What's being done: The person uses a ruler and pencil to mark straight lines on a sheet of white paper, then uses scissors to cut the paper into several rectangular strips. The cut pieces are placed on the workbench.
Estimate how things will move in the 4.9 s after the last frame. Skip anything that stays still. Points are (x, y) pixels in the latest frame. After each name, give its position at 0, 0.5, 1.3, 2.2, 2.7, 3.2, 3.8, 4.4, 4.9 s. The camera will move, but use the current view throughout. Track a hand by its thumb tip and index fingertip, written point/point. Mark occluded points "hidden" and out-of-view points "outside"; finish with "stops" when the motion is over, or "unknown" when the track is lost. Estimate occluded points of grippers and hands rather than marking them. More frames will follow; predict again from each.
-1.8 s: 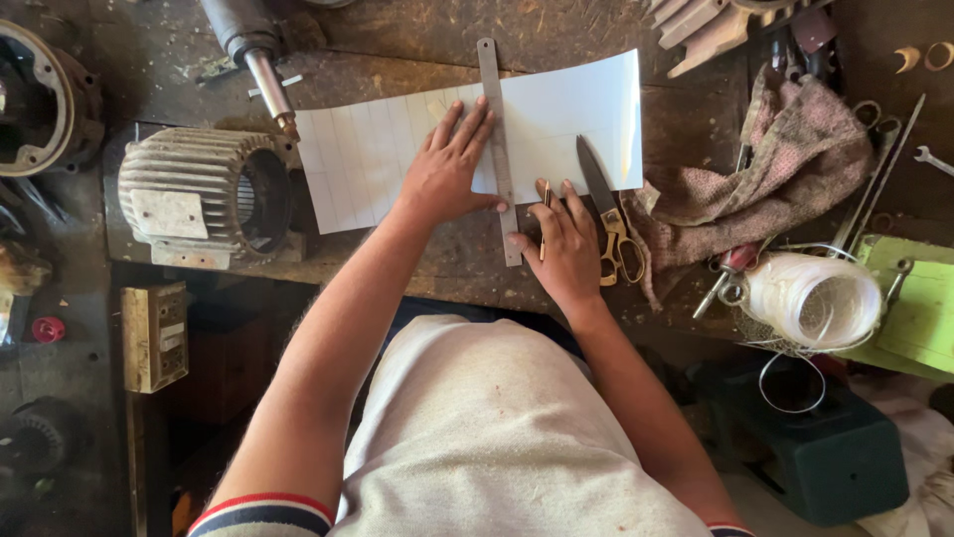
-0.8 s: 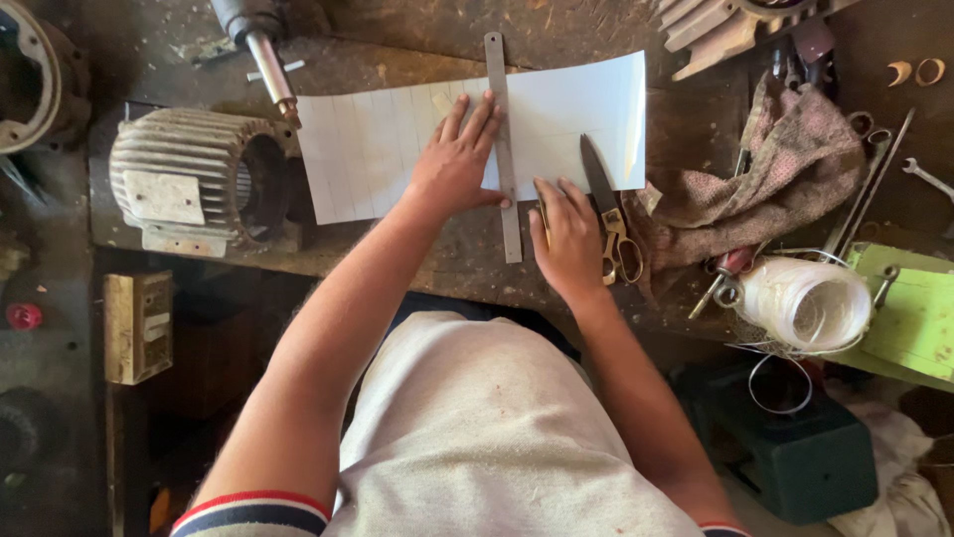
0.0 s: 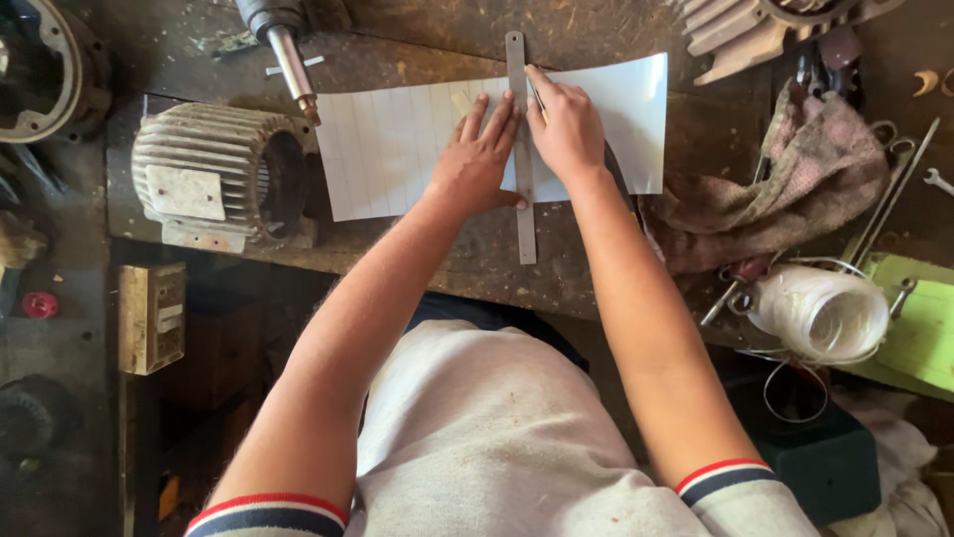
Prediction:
steel ruler: (522, 148) (513, 162) (412, 217) (415, 212) (415, 208) (417, 204) (421, 217) (428, 212) (545, 220)
pencil: (537, 98) (548, 262) (500, 253) (544, 241) outside hidden hidden hidden hidden
large ruled white paper sheet: (492, 142) (487, 147) (478, 158) (478, 143) stops
dirty pink rag: (783, 186) (783, 186) (783, 186) (783, 186) (783, 186) (787, 219) (640, 130) stops
small translucent paper slip: hidden hidden hidden hidden hidden hidden (380, 238) (439, 261) (489, 279)
left hand: (519, 210)/(513, 108) (513, 222)/(501, 124) (424, 272)/(386, 185) (420, 268)/(380, 181) (423, 260)/(384, 173) (427, 258)/(391, 171) (444, 270)/(418, 227) (378, 297)/(387, 277) (492, 266)/(484, 249)
right hand: (531, 99)/(530, 65) (538, 261)/(542, 228) (490, 244)/(488, 228) (536, 232)/(538, 219) (680, 469)/(655, 456) outside (471, 308)/(466, 277) (494, 264)/(501, 254) (568, 325)/(561, 325)

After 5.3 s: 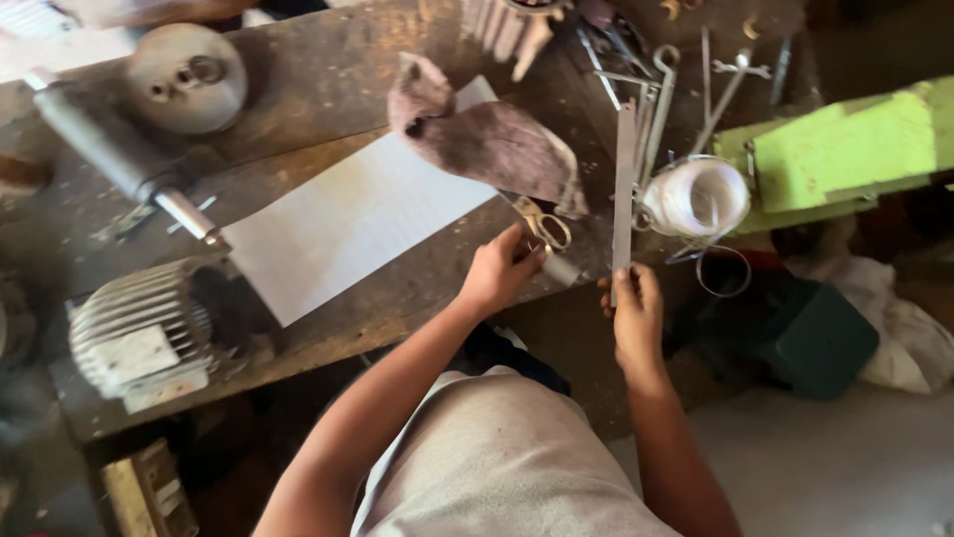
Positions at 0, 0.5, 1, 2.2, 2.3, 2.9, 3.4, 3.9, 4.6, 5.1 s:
steel ruler: (623, 201) (599, 174) (600, 163) (608, 173) stops
brass-handled scissors: (528, 210) (528, 210) (528, 210) (466, 225) (481, 198) (512, 280) (493, 329) (458, 325) (504, 304) (504, 300)
large ruled white paper sheet: (373, 206) (373, 206) (373, 206) (382, 207) (380, 219) (371, 237) (375, 234) (359, 242) (363, 247) (350, 269)
dirty pink rag: (484, 143) (484, 143) (484, 143) (484, 143) (494, 144) (550, 148) stops
small translucent paper slip: (559, 268) (604, 167) (598, 169) (598, 169) (598, 169) hidden hidden hidden hidden hidden
left hand: (541, 257)/(530, 248) (583, 202)/(593, 194) (567, 236)/(587, 201) (327, 294)/(321, 287) (320, 304)/(313, 297) (379, 311)/(369, 327) (347, 277)/(312, 248) (349, 272)/(316, 243) (354, 277)/(323, 247) (356, 280)/(323, 249)
right hand: (620, 272)/(616, 268) (619, 245)/(626, 226) (596, 252)/(597, 230) (480, 256)/(482, 265) (487, 224)/(486, 233) (509, 320)/(512, 327) (492, 362)/(503, 376) (457, 353)/(464, 371) (506, 331)/(507, 348) (495, 330)/(499, 342)

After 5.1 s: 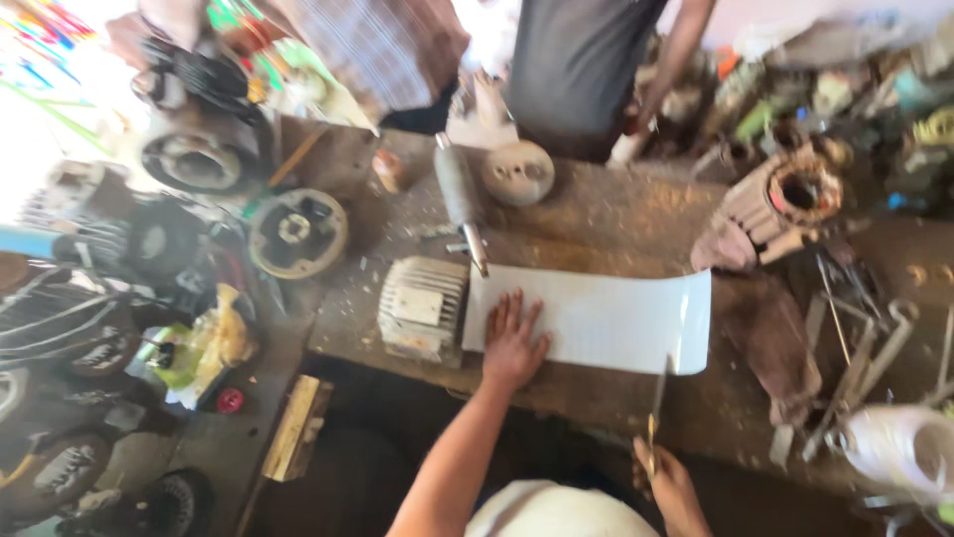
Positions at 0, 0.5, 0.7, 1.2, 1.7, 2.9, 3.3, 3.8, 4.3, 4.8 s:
brass-handled scissors: (653, 424) (655, 420) (654, 423) (655, 422) (653, 422) (692, 413) (701, 404) (724, 387) (681, 438) (652, 421)
right hand: (641, 445)/(634, 462) (644, 445)/(637, 459) (642, 446)/(637, 463) (643, 447)/(637, 464) (638, 444)/(635, 461) (688, 437)/(685, 455) (706, 429)/(699, 449) (732, 405)/(721, 425) (684, 467)/(686, 487) (654, 445)/(651, 469)

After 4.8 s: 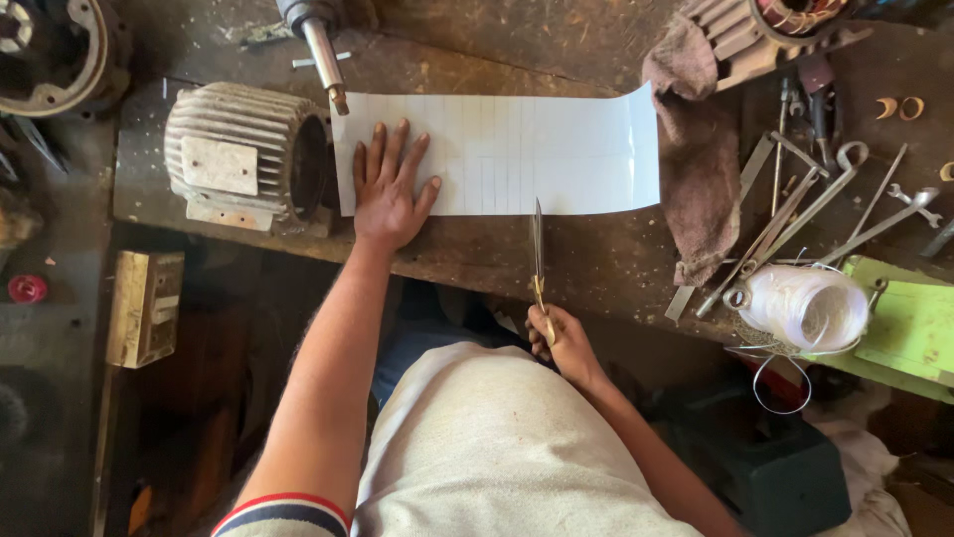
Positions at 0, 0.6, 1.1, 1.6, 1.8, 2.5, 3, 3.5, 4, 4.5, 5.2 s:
brass-handled scissors: (538, 282) (536, 282) (535, 266) (535, 255) (535, 253) (534, 224) (535, 214) (536, 195) (537, 185) (538, 177) (581, 189)
large ruled white paper sheet: (496, 155) (498, 156) (498, 156) (498, 156) (498, 156) (495, 158) (497, 158) (495, 161) (497, 159) (492, 157) (438, 152)
right hand: (534, 307)/(530, 328) (524, 310)/(526, 328) (529, 294)/(527, 313) (527, 281)/(525, 299) (526, 281)/(526, 298) (522, 249)/(525, 270) (523, 233)/(525, 256) (525, 214)/(527, 240) (525, 205)/(526, 231) (527, 199)/(530, 225) (562, 216)/(569, 236)

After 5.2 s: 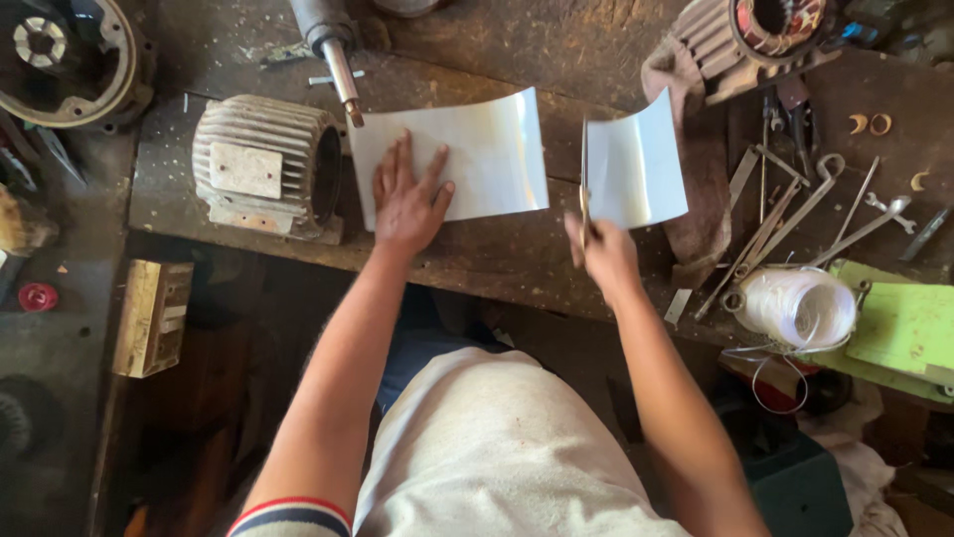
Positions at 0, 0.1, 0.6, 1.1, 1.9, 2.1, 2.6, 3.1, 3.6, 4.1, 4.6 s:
brass-handled scissors: (584, 198) (570, 238) (540, 295) (542, 289) (538, 290) (537, 276) (533, 263) (531, 250) (530, 229) (528, 214) (530, 201)
large ruled white paper sheet: (450, 161) (464, 167) (467, 170) (476, 169) stops
wide white paper piece: (635, 167) (627, 187) stops
right hand: (567, 224)/(572, 243) (559, 265)/(563, 278) (543, 318)/(538, 339) (536, 315)/(535, 332) (528, 315)/(533, 334) (528, 304)/(528, 320) (526, 289)/(531, 308) (522, 273)/(528, 295) (521, 252)/(527, 274) (517, 236)/(526, 260) (520, 221)/(529, 247)

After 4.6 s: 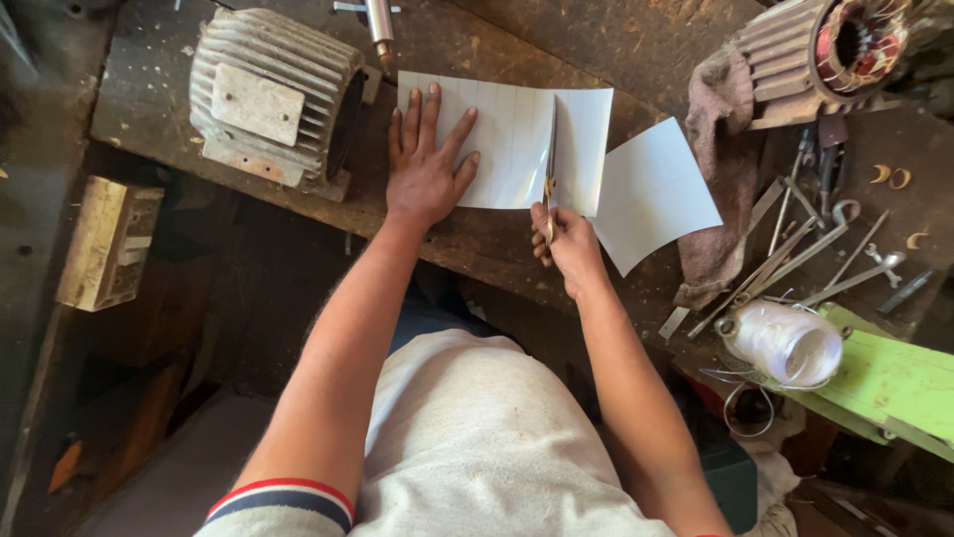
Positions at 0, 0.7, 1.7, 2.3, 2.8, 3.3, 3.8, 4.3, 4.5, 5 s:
brass-handled scissors: (549, 186) (552, 175) (547, 303) (510, 264) (513, 259) (511, 235) (511, 223) (514, 201) (514, 196) (515, 167)
large ruled white paper sheet: (501, 146) (475, 146) (518, 129) (517, 117) stops
left hand: (475, 156)/(471, 110) (475, 157)/(470, 110) (480, 145)/(471, 104) (474, 141)/(462, 88) stops
right hand: (535, 207)/(537, 235) (542, 198)/(540, 219) (541, 333)/(545, 352) (502, 290)/(499, 312) (501, 284)/(501, 305) (501, 263)/(499, 283) (499, 247)/(500, 269) (503, 223)/(504, 246) (500, 218)/(505, 242) (504, 192)/(506, 218)

